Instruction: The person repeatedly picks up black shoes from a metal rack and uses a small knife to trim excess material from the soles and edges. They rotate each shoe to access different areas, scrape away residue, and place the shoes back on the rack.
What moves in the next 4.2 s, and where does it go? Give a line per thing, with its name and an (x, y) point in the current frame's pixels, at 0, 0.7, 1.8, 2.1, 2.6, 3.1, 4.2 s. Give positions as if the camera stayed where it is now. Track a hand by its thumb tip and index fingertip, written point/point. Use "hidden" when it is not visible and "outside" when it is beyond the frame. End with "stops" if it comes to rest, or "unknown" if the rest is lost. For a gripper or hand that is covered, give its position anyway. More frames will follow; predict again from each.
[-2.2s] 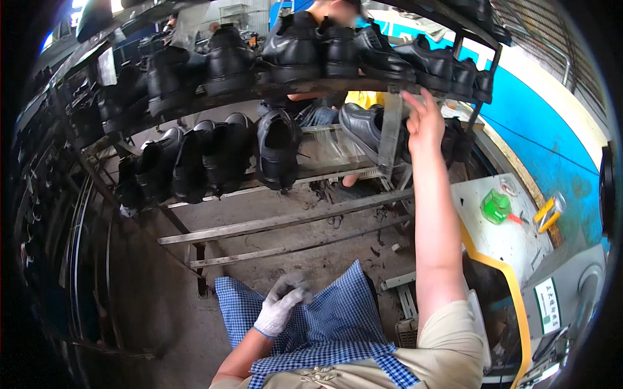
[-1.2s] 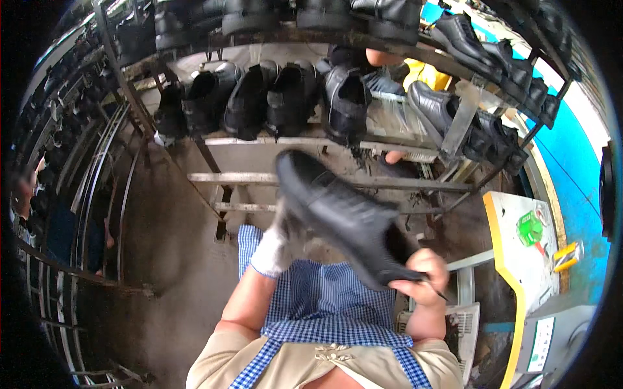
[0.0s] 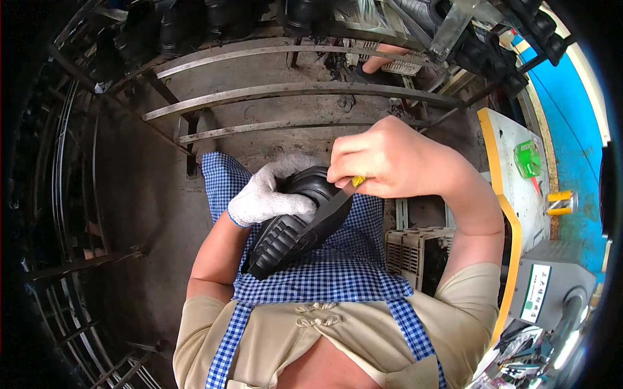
black leather shoe: (300, 219) (302, 228) (277, 186) (270, 169) (315, 151) (414, 31) hidden
small knife with yellow handle: (346, 193) (349, 195) (356, 200) (344, 204) (381, 144) hidden (456, 40)
left hand: (313, 210)/(320, 168) (323, 213)/(330, 180) (259, 160)/(259, 127) (199, 137)/(225, 118) (265, 181)/(284, 180) (317, 193)/(321, 145) (273, 179)/(289, 163)
right hand: (352, 190)/(346, 180) (358, 196)/(356, 185) (340, 204)/(348, 196) (315, 217)/(335, 164) (335, 159)/(364, 107) (402, 99)/(440, 58) (387, 6)/(436, 3)

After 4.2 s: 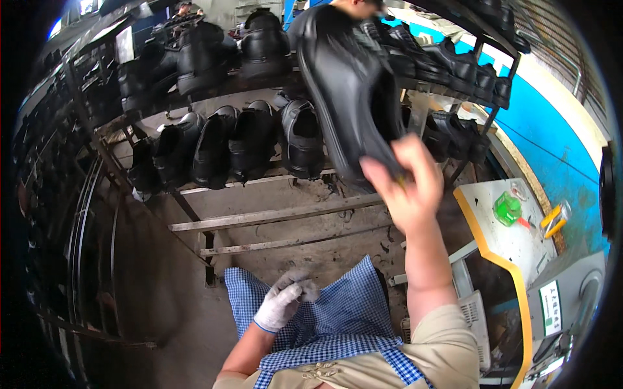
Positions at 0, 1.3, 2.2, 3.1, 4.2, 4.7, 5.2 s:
black leather shoe: (349, 97) (303, 309) (316, 323) (323, 263) (303, 272) (279, 255) (271, 256)
small knife with yellow handle: (403, 179) (334, 285) (348, 299) hidden (330, 285) (317, 261) (307, 257)
left hand: (296, 287)/(307, 274) (310, 298)/(307, 263) (334, 313)/(338, 290) (281, 269)/(293, 266) (319, 276)/(319, 263) (288, 269)/(281, 254) (298, 265)/(292, 252)
right hand: (360, 168)/(388, 157) (339, 282)/(326, 272) (358, 297)/(355, 290) (337, 288)/(353, 236) (337, 267)/(339, 263) (326, 278)/(318, 258) (322, 283)/(311, 261)

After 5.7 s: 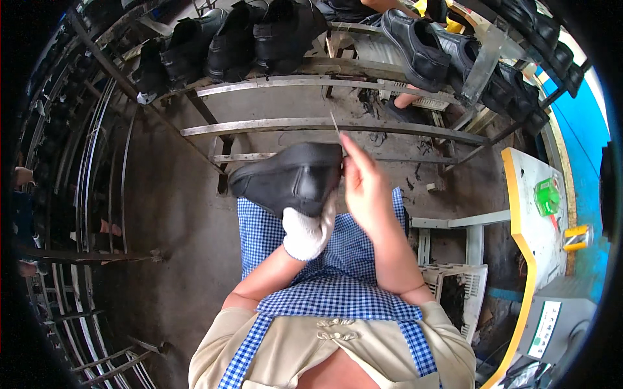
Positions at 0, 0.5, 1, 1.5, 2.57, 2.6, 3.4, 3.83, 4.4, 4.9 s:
black leather shoe: (290, 178) (337, 188) (420, 116) hidden hidden hidden hidden hidden hidden hidden
black leather shoe: hidden outside outside outside (331, 201) (329, 207) (324, 246) (330, 244) (346, 173) (335, 188)
small knife with yellow handle: (339, 134) (419, 181) (496, 238) outside (411, 177) (415, 177) (375, 234) (373, 219) (370, 219) (367, 219)
left hand: (327, 190)/(323, 168) (340, 243)/(346, 209) (415, 262)/(463, 249) unknown
right hand: (342, 165)/(342, 136) (362, 229)/(392, 184) (474, 215)/(441, 174) outside (387, 178)/(386, 168) (386, 181)/(384, 168) (386, 229)/(388, 215) (388, 221)/(391, 209) (361, 210)/(393, 148) (343, 211)/(360, 148)

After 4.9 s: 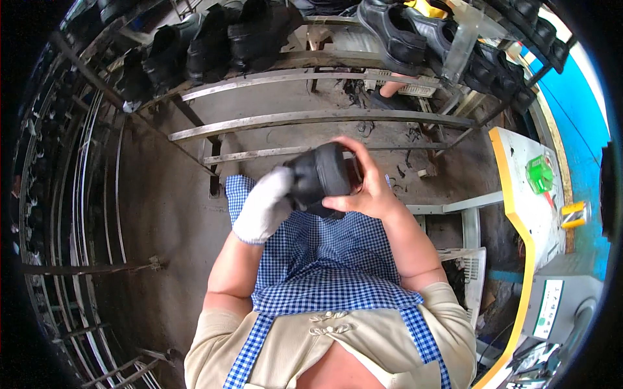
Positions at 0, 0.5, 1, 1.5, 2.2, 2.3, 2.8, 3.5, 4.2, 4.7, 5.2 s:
black leather shoe: (319, 179) (304, 174) (303, 183) (298, 170) (306, 107) (306, 97) outside hidden hidden hidden hidden
black leather shoe: hidden hidden hidden hidden hidden hidden outside (283, 195) (282, 185) (301, 189) (294, 184)
small knife with yellow handle: (351, 207) (347, 207) (340, 207) (354, 230) hidden hidden hidden (339, 183) (333, 182) (334, 205) (326, 219)
left hand: (282, 174)/(300, 164) (330, 190)/(332, 166) (333, 201)/(337, 185) (294, 179)/(299, 163) (332, 252)/(340, 231) (342, 263)/(347, 243) unknown
right hand: (327, 201)/(339, 137) (349, 181)/(345, 176) (353, 198)/(353, 182) (359, 227)/(363, 211) (356, 223)/(397, 156) (367, 229)/(407, 154) outside (306, 197)/(297, 150) (327, 158)/(333, 151) (333, 180)/(314, 164) (339, 188)/(348, 186)

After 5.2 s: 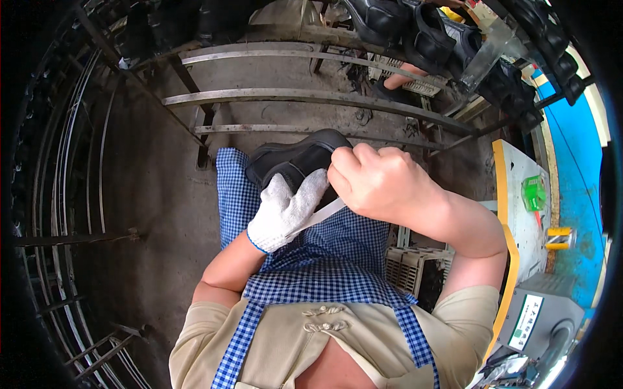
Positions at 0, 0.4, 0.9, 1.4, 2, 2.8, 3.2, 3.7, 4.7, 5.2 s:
black leather shoe: (297, 165) (297, 166) (253, 142) (249, 142) (261, 150) (288, 158) (290, 165) (303, 152) (280, 139) (318, 145)
small knife with yellow handle: (333, 207) (353, 188) (298, 147) (290, 143) (293, 110) (329, 176) (362, 150) hidden hidden hidden
left hand: (319, 194)/(324, 169) (312, 182)/(318, 157) (276, 155)/(271, 131) (280, 151)/(279, 136) (295, 159)/(288, 140) (306, 181)/(311, 157) (328, 200)/(336, 177) (254, 141)/(209, 109) (257, 75)/(228, 39) (309, 109)/(258, 35)
right hand: (350, 176)/(360, 176) (341, 171)/(349, 164) (316, 182)/(305, 152) (307, 189)/(299, 151) (308, 153)/(303, 120) (331, 153)/(335, 145) (353, 166)/(345, 147) (360, 197)/(320, 182) (321, 201)/(294, 185) (327, 171)/(304, 170)

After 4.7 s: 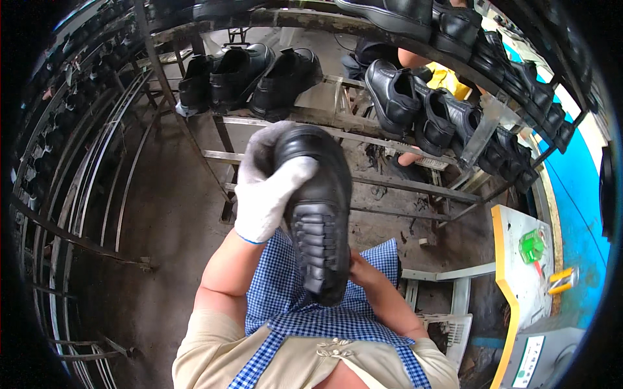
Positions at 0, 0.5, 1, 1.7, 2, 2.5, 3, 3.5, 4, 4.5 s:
black leather shoe: (315, 209) (344, 217) (336, 44) outside outside hidden hidden hidden hidden hidden
black leather shoe: hidden (221, 1) outside (170, 57) (239, 170) (257, 191) (285, 221) (290, 267) (303, 278) (311, 279)
small knife with yellow handle: hidden hidden hidden hidden hidden (346, 200) (356, 234) (367, 240) (343, 282) (354, 266)
left hand: (312, 164)/(288, 127) (346, 194)/(312, 129) outside (138, 86)/(143, 79) (207, 206)/(221, 163) (304, 247)/(307, 228) (250, 206)/(227, 177) (307, 266)/(304, 218) (331, 277)/(332, 237) (336, 275)/(341, 243)
right hand: (339, 263)/(317, 248) (346, 239)/(326, 236) (386, 96)/(327, 99) (310, 68)/(286, 76) (259, 216)/(266, 147) (321, 210)/(309, 199) (359, 235)/(314, 226) (341, 239)/(337, 222) (357, 261)/(359, 256) (360, 264)/(361, 251)

